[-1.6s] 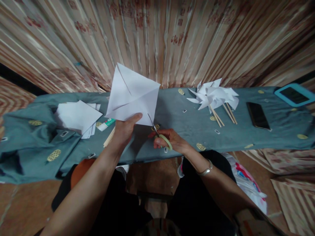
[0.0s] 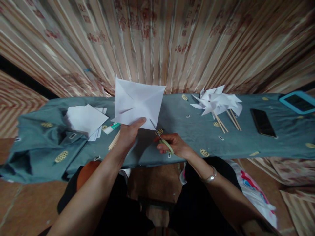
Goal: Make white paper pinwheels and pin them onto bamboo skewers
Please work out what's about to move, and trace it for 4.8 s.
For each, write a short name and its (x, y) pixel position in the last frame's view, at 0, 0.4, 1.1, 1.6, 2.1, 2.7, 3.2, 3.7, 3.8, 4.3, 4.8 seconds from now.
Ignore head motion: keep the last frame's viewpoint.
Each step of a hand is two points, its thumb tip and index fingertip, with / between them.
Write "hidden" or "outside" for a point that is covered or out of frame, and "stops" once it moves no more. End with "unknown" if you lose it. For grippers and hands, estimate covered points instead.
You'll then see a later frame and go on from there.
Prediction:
white paper square with diagonal slits: (139, 105) (146, 111) (144, 107) (148, 109) (148, 109) (150, 112) (150, 113) (150, 112) (150, 112) (151, 112) (142, 111)
scissors with light green handles: (160, 138) (163, 137) (162, 135) (163, 136) (163, 136) (163, 135) (164, 136) (163, 135) (163, 135) (163, 135) (168, 143)
left hand: (147, 118)/(141, 111) (152, 123)/(147, 120) (151, 121)/(145, 115) (153, 124)/(148, 119) (154, 124)/(149, 118) (154, 125)/(150, 119) (155, 126)/(151, 120) (155, 125)/(150, 120) (155, 126)/(150, 120) (155, 125)/(151, 121) (146, 119)/(143, 120)
right hand: (155, 149)/(153, 144) (156, 147)/(155, 143) (155, 147)/(153, 142) (156, 146)/(159, 146) (156, 146)/(160, 146) (157, 145)/(161, 145) (156, 146)/(154, 133) (156, 145)/(154, 134) (156, 144)/(154, 134) (156, 144)/(155, 136) (164, 153)/(160, 145)

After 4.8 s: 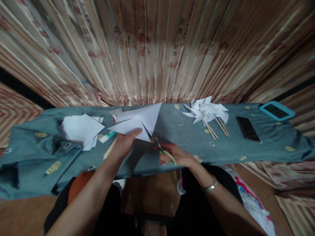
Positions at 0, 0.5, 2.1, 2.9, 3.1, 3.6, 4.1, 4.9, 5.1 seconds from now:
white paper square with diagonal slits: (138, 121) (152, 135) (125, 114) (136, 118) (137, 118) (135, 118) stops
scissors with light green handles: (162, 150) (192, 125) (153, 158) (153, 152) (155, 152) (154, 153) stops
left hand: (142, 128)/(139, 129) (151, 148)/(147, 140) (131, 124)/(124, 122) (142, 128)/(135, 127) (142, 129)/(137, 126) (142, 126)/(135, 123) stops
right hand: (158, 159)/(155, 153) (179, 134)/(183, 127) (143, 168)/(145, 158) (146, 158)/(145, 160) (149, 156)/(145, 160) (147, 158)/(145, 162) (145, 160)/(145, 162) (145, 163)/(145, 163) (145, 162)/(145, 162)

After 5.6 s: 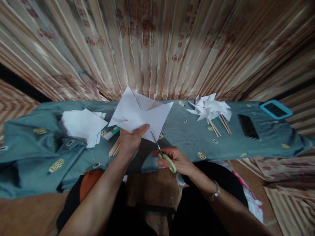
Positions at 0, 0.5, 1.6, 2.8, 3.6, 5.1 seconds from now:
white paper square with diagonal slits: (141, 115) (140, 115) (141, 115) (148, 122) (151, 124) (151, 124)
scissors with light green handles: (161, 152) (160, 152) (161, 152) (166, 154) (168, 152) (168, 152)
left hand: (149, 124)/(140, 121) (150, 124)/(141, 121) (150, 124)/(140, 120) (158, 131)/(149, 123) (159, 136)/(153, 132) (158, 137)/(154, 132)
right hand: (155, 164)/(153, 159) (154, 166)/(154, 160) (154, 166)/(155, 161) (159, 167)/(159, 160) stops

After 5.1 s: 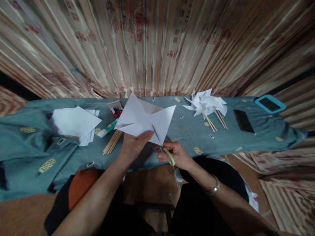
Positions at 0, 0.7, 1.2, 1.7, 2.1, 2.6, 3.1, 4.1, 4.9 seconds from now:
white paper square with diagonal slits: (146, 119) (148, 120) (149, 119) (149, 119) (149, 120) (149, 119) (145, 121) (161, 139) (161, 140)
scissors with light green handles: (163, 147) (164, 147) (163, 148) (164, 147) (164, 147) (164, 146) (162, 152) (190, 131) (190, 131)
left hand: (152, 133)/(148, 128) (155, 134)/(150, 131) (154, 134)/(151, 132) (154, 134)/(151, 132) (155, 134)/(151, 132) (156, 135)/(151, 132) (152, 133)/(147, 130) (143, 146)/(140, 135) (148, 136)/(148, 129)
right hand: (155, 160)/(155, 154) (156, 160)/(156, 153) (155, 158)/(153, 152) (155, 156)/(154, 153) (155, 157)/(155, 153) (155, 158)/(156, 154) (155, 165)/(154, 156) (177, 135)/(173, 131) (154, 135)/(151, 129)

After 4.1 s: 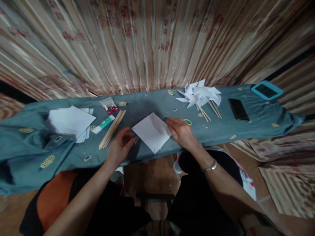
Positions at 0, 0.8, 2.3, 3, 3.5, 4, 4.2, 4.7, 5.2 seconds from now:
left hand: (136, 140)/(132, 130) (141, 131)/(141, 124) (150, 142)/(155, 139) (153, 143)/(157, 138) (153, 143)/(156, 139) (155, 142)/(156, 134) stops
right hand: (169, 127)/(165, 124) (147, 129)/(144, 124) (158, 119)/(153, 116) (158, 146)/(152, 145) (161, 154)/(153, 153) (170, 131)/(169, 125) (163, 130)/(166, 120) (167, 130)/(169, 118) (177, 130)/(178, 118)

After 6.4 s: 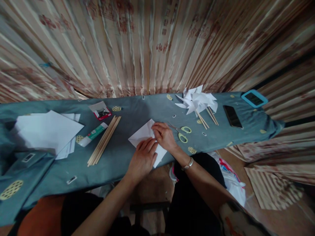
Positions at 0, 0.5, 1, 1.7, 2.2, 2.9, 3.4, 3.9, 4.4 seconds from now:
left hand: (156, 153)/(159, 144) (156, 153)/(158, 144) (155, 153)/(158, 144) (133, 140)/(131, 128) (133, 138)/(131, 126) (148, 149)/(148, 138) (151, 154)/(147, 140) stops
right hand: (155, 129)/(150, 129) (155, 123)/(150, 123) (156, 118)/(152, 113) (179, 126)/(178, 117) (167, 130)/(164, 123) (156, 136)/(150, 127) (150, 138)/(146, 128) (153, 136)/(149, 124) (149, 134)/(146, 125)

